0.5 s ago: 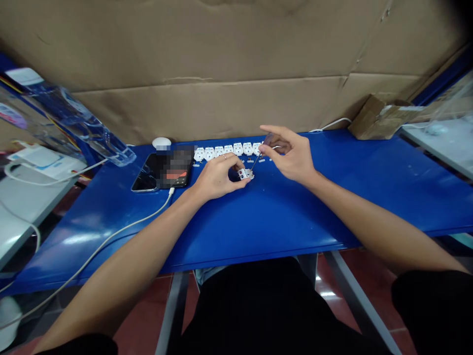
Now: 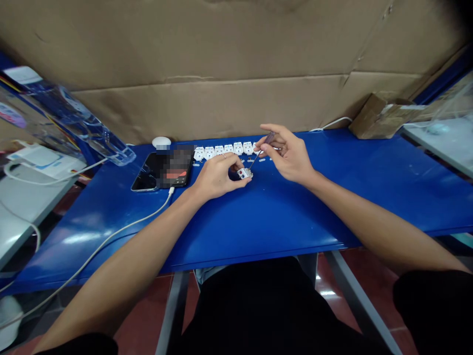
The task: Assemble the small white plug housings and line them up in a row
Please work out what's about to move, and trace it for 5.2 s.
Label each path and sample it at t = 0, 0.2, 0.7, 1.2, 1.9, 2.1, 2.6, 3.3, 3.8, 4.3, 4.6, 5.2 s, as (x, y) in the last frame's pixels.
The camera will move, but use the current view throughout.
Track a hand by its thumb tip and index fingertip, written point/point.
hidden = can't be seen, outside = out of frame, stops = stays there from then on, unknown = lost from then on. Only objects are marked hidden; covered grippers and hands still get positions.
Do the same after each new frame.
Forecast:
small white plug housing: (245, 174) (246, 173) (248, 173) (250, 174) (250, 176) (250, 175) (250, 175) (251, 174) (251, 173) (254, 169) (258, 173) (258, 179)
small purple-handled screwdriver: (262, 149) (262, 148) (262, 146) (261, 149) (264, 167) (263, 167) hidden hidden (296, 148) (270, 166) (271, 171) (270, 175)
left hand: (248, 178)/(239, 174) (248, 180)/(240, 174) (248, 180)/(243, 172) (248, 179)/(246, 171) (250, 180)/(246, 173) (250, 180)/(248, 172) (250, 178)/(249, 170) (250, 178)/(249, 168) (248, 177)/(249, 163) (253, 174)/(252, 165) (254, 174)/(259, 172) (254, 176)/(257, 177)
right hand: (260, 147)/(256, 128) (256, 150)/(255, 130) (259, 149)/(253, 129) (257, 150)/(252, 128) (253, 170)/(260, 174) (255, 170)/(256, 175) (254, 172)/(257, 173) (257, 172)/(258, 174) (292, 155)/(291, 158) (258, 182)/(255, 170) (260, 180)/(257, 176) (258, 186)/(254, 182)

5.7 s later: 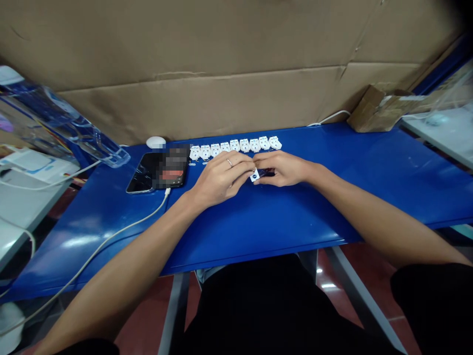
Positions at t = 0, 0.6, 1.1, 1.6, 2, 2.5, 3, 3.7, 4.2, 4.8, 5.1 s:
small purple-handled screwdriver: (267, 172) (269, 167) (268, 168) (268, 168) (269, 171) (270, 168) (272, 167) (270, 164) (269, 150) (263, 145) (261, 149)
left hand: (250, 172)/(257, 173) (250, 169)/(254, 171) (246, 169)/(244, 173) (247, 169)/(245, 173) (244, 167)/(245, 170) (242, 168)/(242, 170) (241, 166)/(243, 168) (239, 171)/(240, 174) (237, 173)/(239, 175) (250, 179)/(250, 170) (249, 180)/(249, 172)
right hand: (254, 184)/(252, 180) (258, 174)/(254, 169) (256, 173)/(255, 168) (257, 174)/(253, 170) (258, 177)/(256, 173) (258, 175)/(256, 170) (259, 175)/(257, 168) (259, 178)/(253, 167) (260, 154)/(250, 151) (259, 149)/(260, 143) (254, 154)/(260, 146)

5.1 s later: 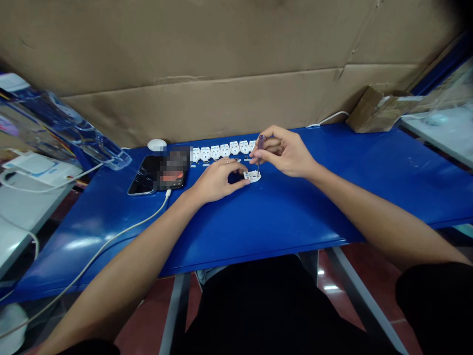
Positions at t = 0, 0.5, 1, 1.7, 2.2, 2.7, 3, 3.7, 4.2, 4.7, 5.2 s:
small purple-handled screwdriver: (260, 150) (258, 153) (258, 151) (259, 150) (258, 150) (259, 150) (259, 152) (259, 152) (260, 153) (257, 154) (263, 166)
left hand: (249, 181)/(249, 173) (249, 182)/(248, 175) (248, 182)/(249, 173) (249, 180)/(247, 174) (248, 181)/(245, 174) (243, 177)/(240, 179) (243, 177)/(240, 180) (248, 179)/(247, 172) (246, 179)/(245, 171) (245, 178)/(244, 170) (243, 177)/(240, 170)
right hand: (253, 155)/(259, 146) (250, 159)/(246, 146) (254, 156)/(247, 135) (252, 154)/(246, 138) (257, 153)/(246, 140) (256, 154)/(244, 140) (252, 156)/(245, 133) (254, 157)/(247, 137) (255, 163)/(246, 148) (259, 159)/(241, 152) (256, 171)/(257, 173)

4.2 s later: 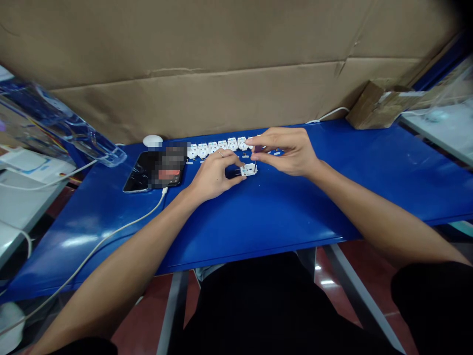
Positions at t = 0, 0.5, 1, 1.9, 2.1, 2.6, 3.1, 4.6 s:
small purple-handled screwdriver: (258, 150) (256, 151) (261, 164) (259, 165) (261, 163) (261, 164) (261, 165) (261, 144)
left hand: (244, 176)/(243, 168) (242, 175)/(242, 167) (241, 175)/(238, 168) (243, 169)/(243, 163) (244, 173)/(244, 166) (233, 171)/(235, 175) (233, 172)/(234, 177) (244, 175)/(244, 169)
right hand: (253, 160)/(243, 145) (257, 156)/(239, 149) (254, 168)/(255, 171) (255, 168)/(253, 171) (256, 168)/(254, 171) (256, 167)/(257, 171) (256, 168)/(257, 173) (256, 143)/(260, 138)

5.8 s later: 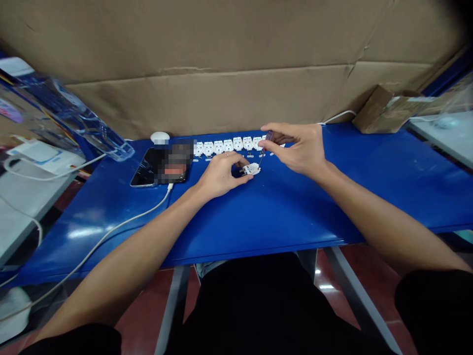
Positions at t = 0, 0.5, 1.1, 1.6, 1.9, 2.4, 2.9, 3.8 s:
small purple-handled screwdriver: (266, 144) (265, 145) (265, 142) (265, 141) (265, 140) (266, 162) stops
right hand: (256, 145)/(259, 134) (256, 151)/(254, 133) (258, 147)/(256, 123) (259, 145)/(258, 123) (262, 144)/(258, 125) (255, 167)/(260, 170) (260, 166)/(261, 172) (260, 169)/(257, 172)

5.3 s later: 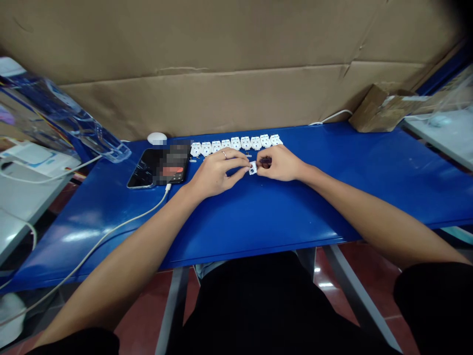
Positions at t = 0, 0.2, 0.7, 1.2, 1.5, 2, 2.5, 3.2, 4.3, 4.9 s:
small purple-handled screwdriver: (266, 162) (267, 160) (266, 161) (266, 161) (268, 159) (266, 162) (266, 163) (266, 162) hidden (281, 156)
left hand: (247, 168)/(251, 169) (246, 168)/(249, 170) (244, 167)/(243, 172) (241, 170)/(240, 174) stops

